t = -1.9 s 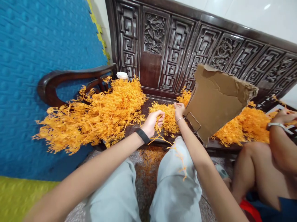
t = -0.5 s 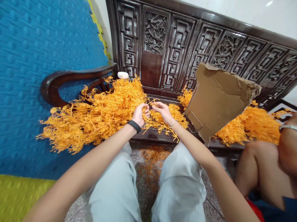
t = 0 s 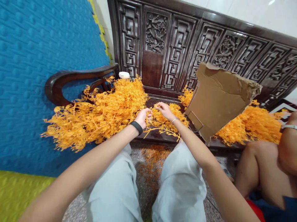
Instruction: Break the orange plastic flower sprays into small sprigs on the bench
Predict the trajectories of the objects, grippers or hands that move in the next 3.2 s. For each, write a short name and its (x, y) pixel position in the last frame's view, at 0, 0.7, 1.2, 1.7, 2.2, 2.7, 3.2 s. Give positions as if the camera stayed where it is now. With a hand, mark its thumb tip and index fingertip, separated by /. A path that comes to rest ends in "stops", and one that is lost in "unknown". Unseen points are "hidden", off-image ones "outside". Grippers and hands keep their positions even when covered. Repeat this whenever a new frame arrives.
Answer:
orange plastic flower spray: (155, 127) (151, 129) (144, 131) (143, 131) (145, 133) (146, 140) (143, 138)
left hand: (152, 110)/(151, 111) (147, 103)/(145, 107) (152, 111)/(151, 114) (154, 116)/(152, 120) (160, 112)/(154, 122) (172, 122)/(160, 132) (163, 119)/(155, 126)
right hand: (155, 108)/(157, 109) (174, 107)/(175, 106) (172, 102)/(172, 103) (154, 103)/(153, 106) (156, 104)/(157, 106) (175, 98)/(174, 99) (174, 110)/(173, 105)

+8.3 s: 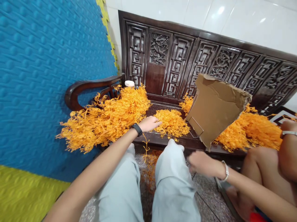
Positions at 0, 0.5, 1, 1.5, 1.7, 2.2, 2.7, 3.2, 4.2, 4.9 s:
orange plastic flower spray: (145, 138) (143, 137) (148, 139) (159, 133) (161, 128) (159, 126) (158, 133) (158, 131) (160, 133) (165, 130)
left hand: (163, 122)/(155, 128) (159, 125)/(154, 128) (161, 122)/(155, 128) (164, 117)/(161, 120) (162, 115)/(160, 118) (160, 113)/(157, 117) (159, 117)/(157, 122) (158, 113)/(158, 117) (165, 118)/(162, 122) (164, 114)/(163, 119)
right hand: (188, 143)/(188, 144) (156, 119)/(159, 119) (161, 115)/(164, 114) (163, 110)/(164, 109) (162, 108)/(163, 106) (161, 107)/(161, 105) (175, 111)/(174, 110) (177, 112)/(176, 110) (164, 112)/(166, 113) (166, 109)/(166, 110)

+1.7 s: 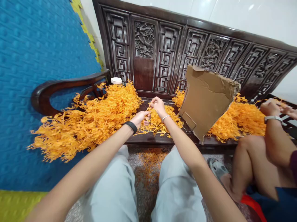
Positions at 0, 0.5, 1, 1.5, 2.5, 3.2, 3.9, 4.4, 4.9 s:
orange plastic flower spray: (151, 126) (149, 124) (147, 132) (147, 130) (149, 132) (154, 128) (153, 123) (160, 128) (150, 124)
left hand: (151, 112)/(148, 116) (149, 111)/(145, 115) (147, 115)/(145, 121) (146, 111)/(146, 115) (153, 116)/(150, 121) (152, 111)/(151, 117) (150, 108)/(150, 113) (156, 113)/(154, 119) (152, 110)/(155, 115)
right hand: (151, 105)/(152, 103) (150, 104)/(150, 102) (166, 107)/(166, 106) (168, 108)/(167, 106) (152, 110)/(154, 110) (155, 106)/(155, 107) (151, 101)/(151, 103) (163, 98)/(161, 99) (172, 110)/(173, 110)

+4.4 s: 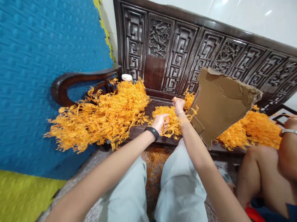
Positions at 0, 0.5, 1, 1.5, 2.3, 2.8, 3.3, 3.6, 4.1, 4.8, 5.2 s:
orange plastic flower spray: (171, 128) (160, 124) (162, 122) (159, 124) (150, 138) (149, 138) (156, 136) (152, 138) (155, 136) (162, 132) (154, 136)
left hand: (167, 113)/(166, 119) (163, 110)/(166, 115) (162, 109)/(167, 108) (159, 107)/(163, 105) (159, 122)/(162, 110) (159, 123)/(164, 118) (165, 112)/(161, 119) (162, 109)/(162, 118) (160, 112)/(166, 112) (160, 112)/(162, 105) (162, 113)/(166, 113)
right hand: (173, 99)/(171, 100) (180, 111)/(181, 111) (178, 108)/(177, 108) (166, 108)/(168, 116) (157, 121)/(156, 120) (161, 117)/(162, 117) (171, 109)/(171, 108) (185, 113)/(186, 111) (182, 113)/(182, 112) (162, 122)/(160, 117) (163, 114)/(167, 113)

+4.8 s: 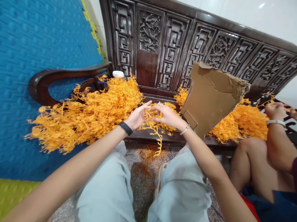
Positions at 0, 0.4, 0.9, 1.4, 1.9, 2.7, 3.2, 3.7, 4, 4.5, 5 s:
orange plastic flower spray: (153, 129) (145, 133) (149, 133) (159, 130) (160, 124) (157, 123) (155, 122) (157, 128) (143, 131) stops
left hand: (151, 108)/(153, 101) (152, 109)/(158, 109) (159, 111)/(160, 113) (161, 109)/(162, 110) (162, 106)/(163, 108) (154, 107)/(155, 108) (152, 107)/(152, 108) (156, 114)/(158, 116) (146, 111)/(152, 113) (142, 107)/(150, 103) (144, 112)/(154, 102)
right hand: (154, 118)/(151, 114) (154, 110)/(158, 109) (160, 104)/(163, 104) (163, 103)/(165, 103) (163, 101)/(164, 101) (156, 99)/(158, 100) (154, 98)/(156, 99) unknown

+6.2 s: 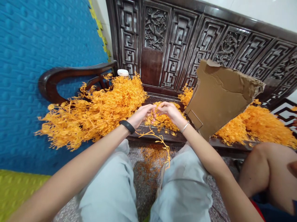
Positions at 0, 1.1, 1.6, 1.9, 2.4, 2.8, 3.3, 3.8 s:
orange plastic flower spray: (152, 131) (164, 122) (155, 121) (154, 123) (140, 127) (144, 116) (146, 120) (152, 119)
left hand: (156, 106)/(156, 111) (162, 101)/(161, 108) (156, 102)/(158, 107) (156, 103)/(159, 106) (149, 105)/(152, 109) (142, 102)/(147, 102) (150, 104)/(151, 102) (159, 118)/(158, 106)
right hand: (158, 108)/(160, 108) (176, 107)/(177, 107) (176, 111)/(178, 109) (181, 104)/(180, 104) (152, 104)/(151, 105) (143, 120)/(141, 120) (146, 112)/(150, 113) (152, 110)/(154, 110)

